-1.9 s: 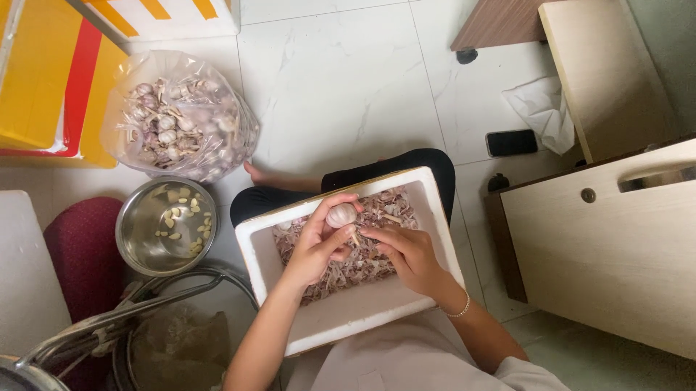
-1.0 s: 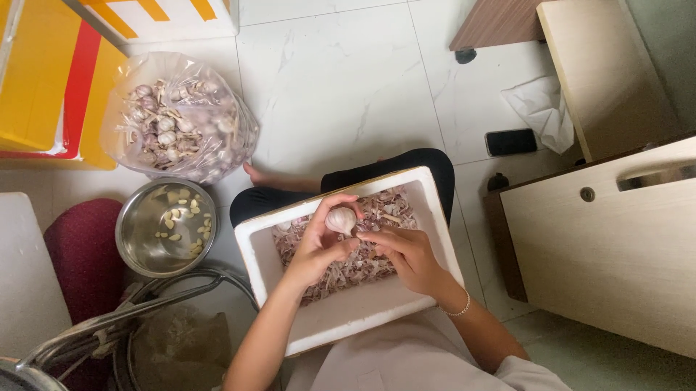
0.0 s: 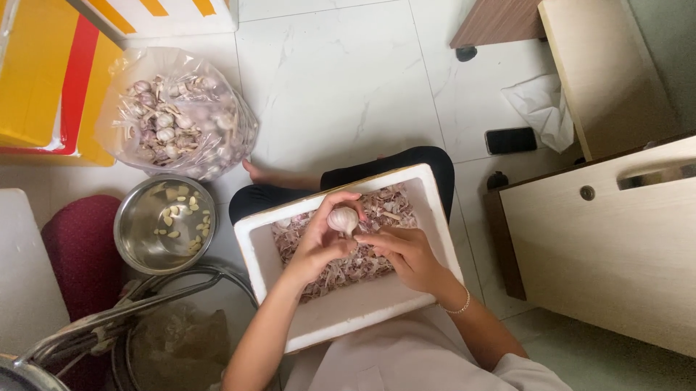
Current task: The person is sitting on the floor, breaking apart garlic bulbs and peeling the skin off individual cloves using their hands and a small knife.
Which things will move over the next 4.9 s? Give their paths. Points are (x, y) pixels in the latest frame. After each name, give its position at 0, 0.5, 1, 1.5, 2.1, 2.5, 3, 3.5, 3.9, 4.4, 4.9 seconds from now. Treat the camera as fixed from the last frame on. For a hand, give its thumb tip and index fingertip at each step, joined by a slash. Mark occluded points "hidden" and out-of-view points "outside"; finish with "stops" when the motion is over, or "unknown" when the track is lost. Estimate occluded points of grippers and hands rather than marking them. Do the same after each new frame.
garlic bulb: (344, 219) (344, 222) (346, 221) (346, 220) (346, 224) (348, 224) (349, 220) (343, 213) (331, 207) (321, 203) (342, 216)
small knife: hidden hidden hidden hidden hidden hidden hidden hidden hidden (378, 226) (394, 227)
left hand: (355, 243)/(359, 197) (355, 249)/(359, 197) (360, 245)/(361, 199) (358, 239)/(360, 198) (352, 236)/(361, 200) (355, 236)/(365, 204) (354, 232)/(361, 199) (344, 228)/(350, 197) (338, 220)/(337, 187) (325, 207)/(328, 182) (359, 223)/(350, 195)
right hand: (382, 240)/(358, 236) (383, 240)/(358, 234) (390, 235)/(368, 226) (392, 234)/(373, 226) (398, 233)/(378, 225) (400, 233)/(382, 225) (402, 236)/(382, 227) (403, 238)/(382, 229) (388, 244)/(366, 237) (375, 233)/(372, 220) (380, 232)/(376, 220)

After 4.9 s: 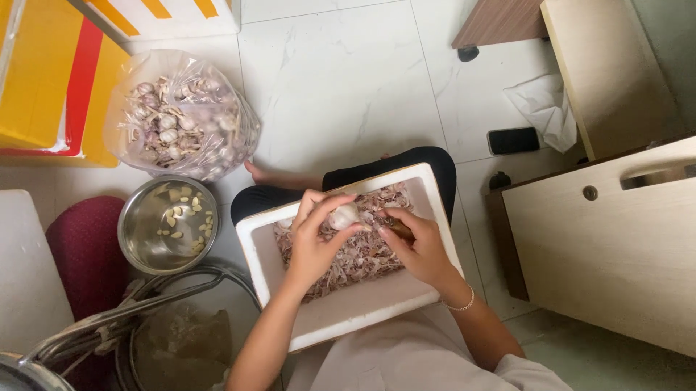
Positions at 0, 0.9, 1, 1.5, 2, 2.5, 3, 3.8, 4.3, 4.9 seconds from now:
garlic bulb: (344, 216) (341, 211) (341, 210) (343, 212) (346, 219) (348, 223) (350, 231) (290, 203) (273, 180) (268, 167)
small knife: (396, 227) (380, 232) (380, 232) hidden hidden hidden (408, 222) (343, 294) (340, 248) (386, 240)
white foam box of garlic skins: (350, 257) (350, 257) (350, 257) (350, 257) (350, 257) (350, 257) (350, 257) (329, 258) (314, 239) (315, 221)
left hand: (361, 223)/(352, 195) (354, 219)/(346, 195) (354, 218)/(346, 195) (357, 218)/(350, 197) (360, 224)/(359, 207) (363, 226)/(364, 211) (366, 235)/(359, 214) (298, 206)/(295, 187) (285, 186)/(278, 168) (283, 178)/(272, 150)
right hand: (382, 232)/(378, 219) (392, 239)/(374, 227) (392, 237)/(373, 226) (388, 236)/(367, 228) (391, 235)/(368, 226) (399, 231)/(383, 219) (417, 227)/(400, 209) (364, 303)/(353, 287) (342, 261)/(344, 255) (382, 225)/(366, 218)

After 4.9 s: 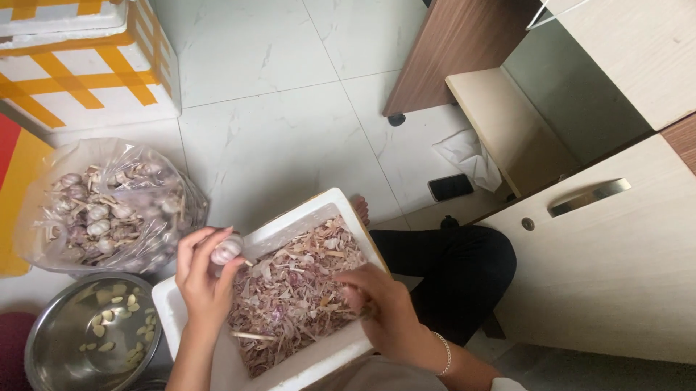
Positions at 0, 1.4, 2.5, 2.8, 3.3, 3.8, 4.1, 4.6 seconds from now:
garlic bulb: (226, 250) (281, 251) (294, 260) (296, 266) (300, 265) (300, 267) (286, 254) (290, 265)
small knife: (364, 307) (341, 255) hidden hidden hidden hidden hidden hidden
white foam box of garlic skins: (285, 301) (305, 312) stops
left hand: (244, 259)/(229, 231) (283, 263)/(285, 229) (300, 276)/(299, 244) (304, 278)/(305, 248) (302, 280)/(300, 244) (302, 284)/(301, 241) (287, 268)/(286, 229) (287, 278)/(295, 239)
right hand: (357, 292)/(340, 288) (342, 263)/(336, 250) (328, 268)/(302, 258) (330, 267)/(303, 256) (329, 263)/(300, 256) (340, 253)/(316, 247) (324, 293)/(291, 302) (318, 311)/(307, 293)

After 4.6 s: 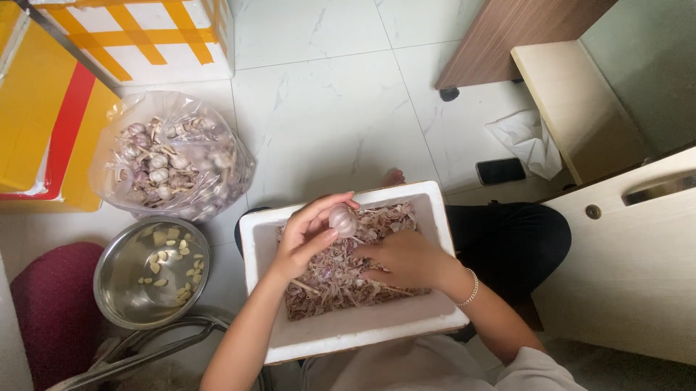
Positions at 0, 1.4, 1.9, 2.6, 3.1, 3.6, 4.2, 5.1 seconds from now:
garlic bulb: (343, 220) (349, 228) (349, 223) (348, 222) (348, 221) (350, 217) (353, 212) (331, 209)
left hand: (339, 232)/(349, 195) (355, 241)/(355, 214) (354, 237)/(353, 209) (353, 237)/(353, 201) (352, 235)/(352, 197) (354, 232)/(357, 194) (353, 230)/(357, 187) (338, 224)/(327, 194)
right hand: (363, 272)/(352, 254) (382, 226)/(356, 207) (385, 223)/(357, 210) (385, 227)/(358, 217) (386, 223)/(358, 213) (387, 221)/(362, 208) (393, 214)/(373, 200) (373, 257)/(366, 249)

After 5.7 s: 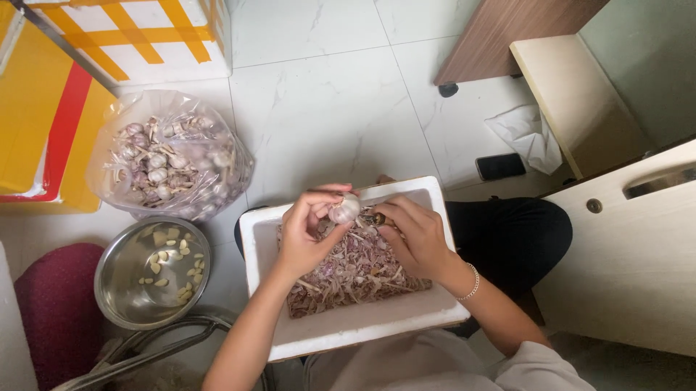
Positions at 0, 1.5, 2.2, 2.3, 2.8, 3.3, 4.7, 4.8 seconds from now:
small knife: (381, 219) (372, 219) (356, 214) (355, 211) (355, 214) (369, 219) stops
white foam box of garlic skins: (353, 265) (353, 265) (343, 262) (340, 260) (339, 262) (347, 270) stops
right hand: (381, 224)/(370, 209) (384, 221)/(360, 200) (375, 221)/(351, 200) (373, 220)/(349, 197) (374, 222)/(350, 203) (386, 224)/(361, 208) stops

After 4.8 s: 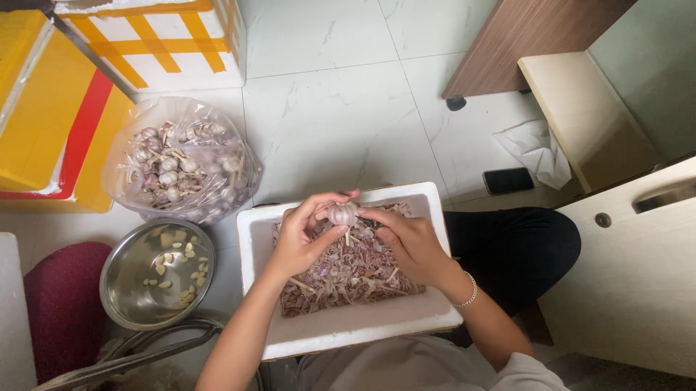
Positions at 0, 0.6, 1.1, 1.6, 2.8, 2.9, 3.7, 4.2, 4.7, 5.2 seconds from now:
garlic bulb: (343, 214) (344, 216) (349, 221) (349, 221) (332, 189) (325, 185) (331, 212) (341, 220) stops
small knife: (368, 223) (368, 222) hidden hidden hidden hidden (374, 226) (374, 232) (364, 236) (371, 234)
left hand: (353, 228)/(351, 199) (355, 230)/(351, 203) (352, 235)/(354, 208) (349, 233)/(352, 199) (327, 190)/(337, 170) (319, 185)/(330, 165) (350, 234)/(348, 184) (365, 247)/(366, 192) (364, 247)/(367, 195) (365, 251)/(367, 202)
right hand: (386, 226)/(362, 210) (386, 226)/(363, 209) (386, 227)/(361, 214) (388, 223)/(363, 209) (387, 253)/(367, 238) (391, 257)/(366, 239) (376, 235)/(367, 223) (374, 237)/(357, 215) (375, 241)/(351, 225) (381, 238)/(358, 222)

